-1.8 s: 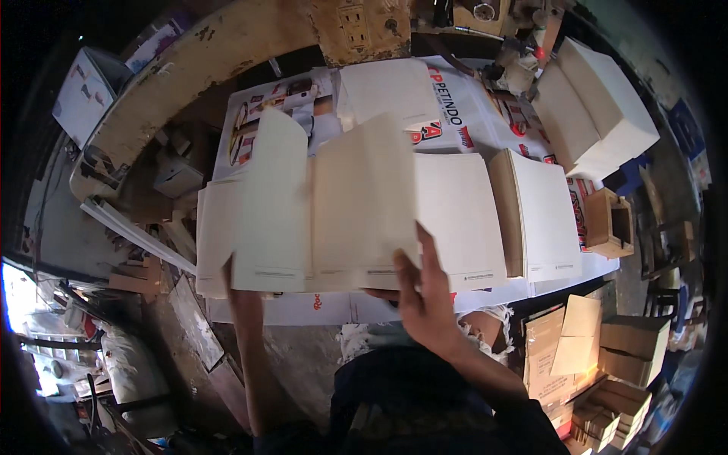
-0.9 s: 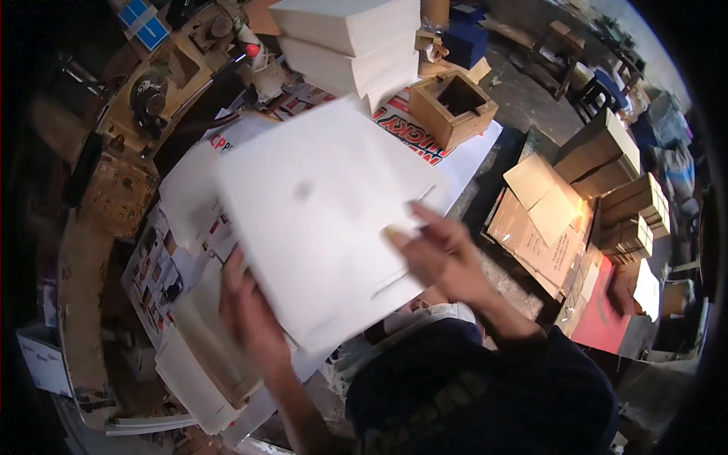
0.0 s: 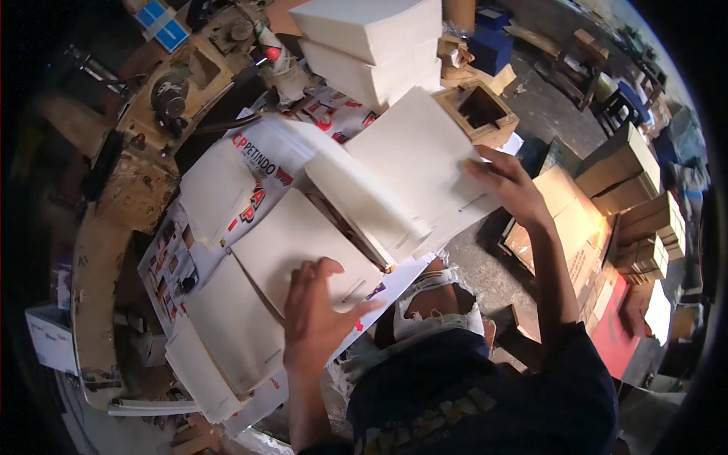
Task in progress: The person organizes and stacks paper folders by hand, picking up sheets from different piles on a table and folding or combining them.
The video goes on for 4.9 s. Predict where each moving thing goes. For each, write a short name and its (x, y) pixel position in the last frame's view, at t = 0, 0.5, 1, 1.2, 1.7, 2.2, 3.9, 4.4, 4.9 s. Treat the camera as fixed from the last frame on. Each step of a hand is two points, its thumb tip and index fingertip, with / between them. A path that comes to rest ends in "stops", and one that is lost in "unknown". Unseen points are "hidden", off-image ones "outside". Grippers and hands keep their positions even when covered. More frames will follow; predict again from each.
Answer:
set of white printed paper sheets: (421, 165) (391, 186) (323, 242) (326, 251) (302, 235) (239, 319) (199, 376) stops
left hand: (364, 291)/(337, 271) (328, 299)/(319, 296) (280, 341)/(263, 326) (287, 356)/(267, 342) (217, 372)/(216, 370) (215, 371)/(208, 365) (204, 414)/(198, 406) (201, 420)/(200, 411) (203, 426)/(202, 415)
right hand: (476, 168)/(479, 149) (438, 171)/(435, 154) (379, 237)/(368, 197) (375, 244)/(374, 209) (349, 253)/(349, 211) (256, 344)/(241, 312) unknown

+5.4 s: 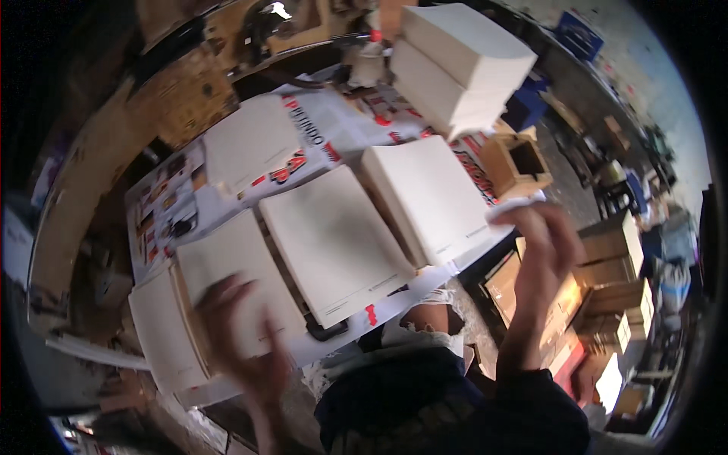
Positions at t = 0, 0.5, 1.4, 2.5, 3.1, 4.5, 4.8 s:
set of white printed paper sheets: (432, 196) (429, 197) (352, 239) (197, 269) (574, 176) (428, 190) (333, 243)
left hand: (267, 304)/(247, 284) (370, 283)/(354, 281) (276, 342)/(258, 322) (183, 327)/(138, 303) (475, 238)/(463, 222) (312, 295)/(301, 284) (294, 349)/(265, 315)
right hand: (529, 219)/(514, 210) (479, 214)/(487, 193) (417, 222)/(411, 215) (325, 260)/(298, 246) (597, 234)/(603, 216) (481, 212)/(487, 177) (402, 256)/(407, 222)

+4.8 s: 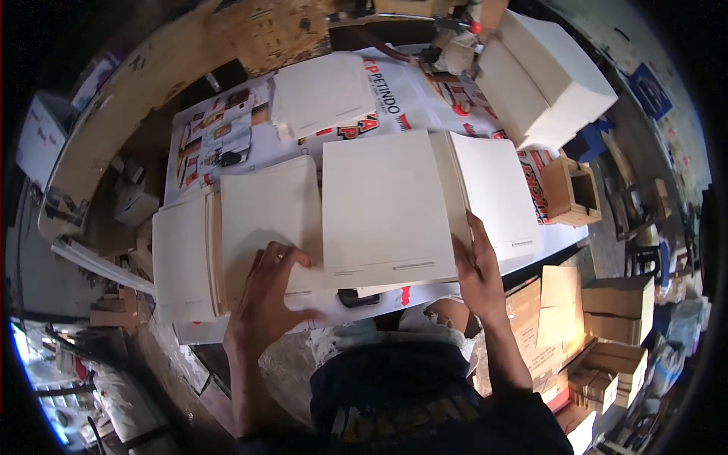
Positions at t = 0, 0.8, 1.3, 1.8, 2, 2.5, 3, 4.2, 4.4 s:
set of white printed paper sheets: (387, 210) (270, 226) (189, 250) (181, 258) stops
set of white printed paper sheets: (498, 193) (498, 193) (498, 193) (487, 195) (484, 192) (448, 187) (396, 211) (389, 185) (519, 202)
left hand: (319, 304)/(301, 263) (227, 263)/(220, 251) (161, 277)/(152, 271) (349, 231)/(345, 213) (430, 268)/(422, 249) (295, 289)/(275, 250) (270, 285)/(263, 278) (329, 259)/(286, 190) (456, 211)/(448, 179)
right hand: (453, 241)/(464, 210) (309, 270)/(319, 218) (350, 312)/(335, 281) (525, 228)/(539, 211) (523, 221)/(537, 205) (498, 227)/(498, 203) (443, 238)/(450, 202) (456, 241)/(435, 220) (543, 266)/(536, 248)

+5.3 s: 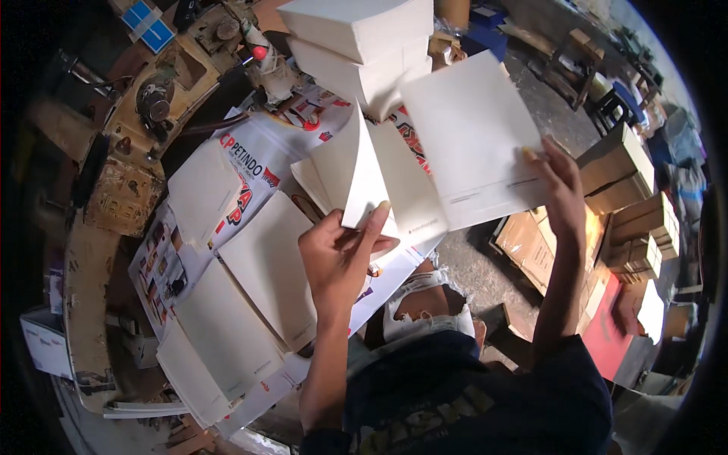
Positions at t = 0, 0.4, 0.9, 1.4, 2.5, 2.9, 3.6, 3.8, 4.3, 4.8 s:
set of white printed paper sheets: (475, 139) (389, 188) (367, 187) (311, 251) (215, 320) (184, 342) (175, 352) (190, 376) stops
left hand: (386, 209)/(381, 217) (349, 303)/(329, 291) (244, 363)/(230, 347) (245, 368)/(245, 372) (220, 374)/(211, 365) (174, 381)/(171, 367) (168, 382)/(170, 378) (177, 389)/(171, 388) (140, 440)/(129, 438) (194, 393)/(167, 378)
right hand: (533, 153)/(533, 136) (455, 185)/(463, 176) (427, 197)/(427, 171) (364, 256)/(353, 228) (257, 348)/(243, 317) (259, 365)/(231, 330) (263, 378)/(229, 343) (285, 368)/(265, 358) unknown

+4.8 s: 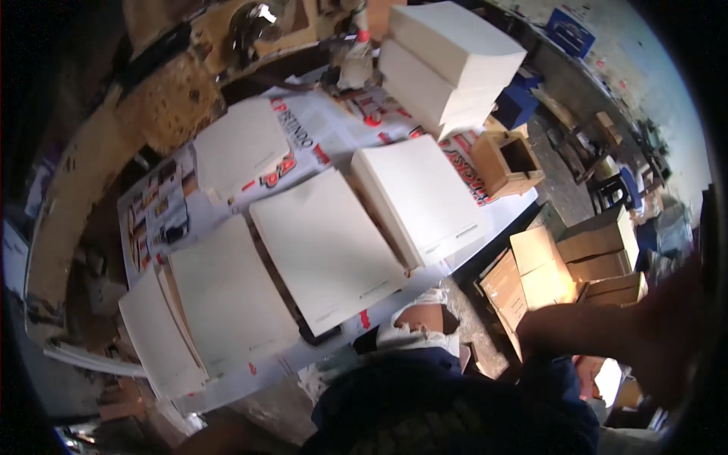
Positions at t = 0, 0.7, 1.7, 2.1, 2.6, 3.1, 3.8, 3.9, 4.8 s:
set of white printed paper sheets: (421, 196) (425, 196) (345, 239) (339, 230) (229, 286) (235, 284) (557, 179) (550, 185) (429, 190)
left hand: (203, 354)/(164, 326) (387, 291)/(368, 280) (285, 346)/(263, 319) (231, 333)/(226, 340) (190, 331)/(183, 320) (227, 332)/(176, 289) (468, 233)/(453, 218) (465, 230)/(453, 220) (286, 323)/(273, 305)

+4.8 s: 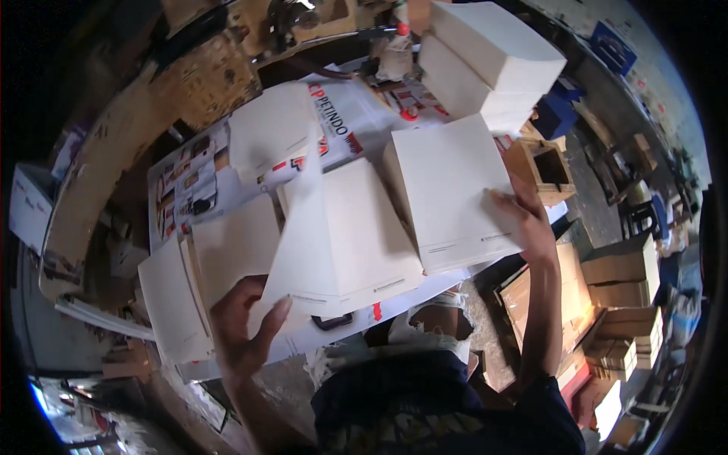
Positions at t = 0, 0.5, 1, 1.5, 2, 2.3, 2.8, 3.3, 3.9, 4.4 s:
set of white printed paper sheets: (455, 191) (360, 228) (283, 253) (202, 285) (172, 294) (172, 301) stops
set of white printed paper sheets: hidden (446, 196) (446, 196) (446, 196) (446, 196) (447, 198) (468, 188) (361, 230) (350, 229) (243, 277)
left hand: (294, 309)/(284, 290) (266, 322)/(256, 311) (177, 327)/(178, 304) (163, 310)/(153, 299) (176, 296)/(156, 284) (395, 284)/(381, 273) (335, 281)/(331, 270) (303, 324)/(280, 292) (229, 314)/(226, 319) (205, 315)/(196, 304)
right hand: (493, 201)/(496, 176) (408, 221)/(411, 195) (321, 266)/(320, 225) (263, 324)/(249, 275) (477, 217)/(482, 196) (494, 216)/(505, 197) (512, 202)/(516, 184) (423, 236)/(422, 205) (404, 240)/(409, 207) (284, 313)/(272, 266)

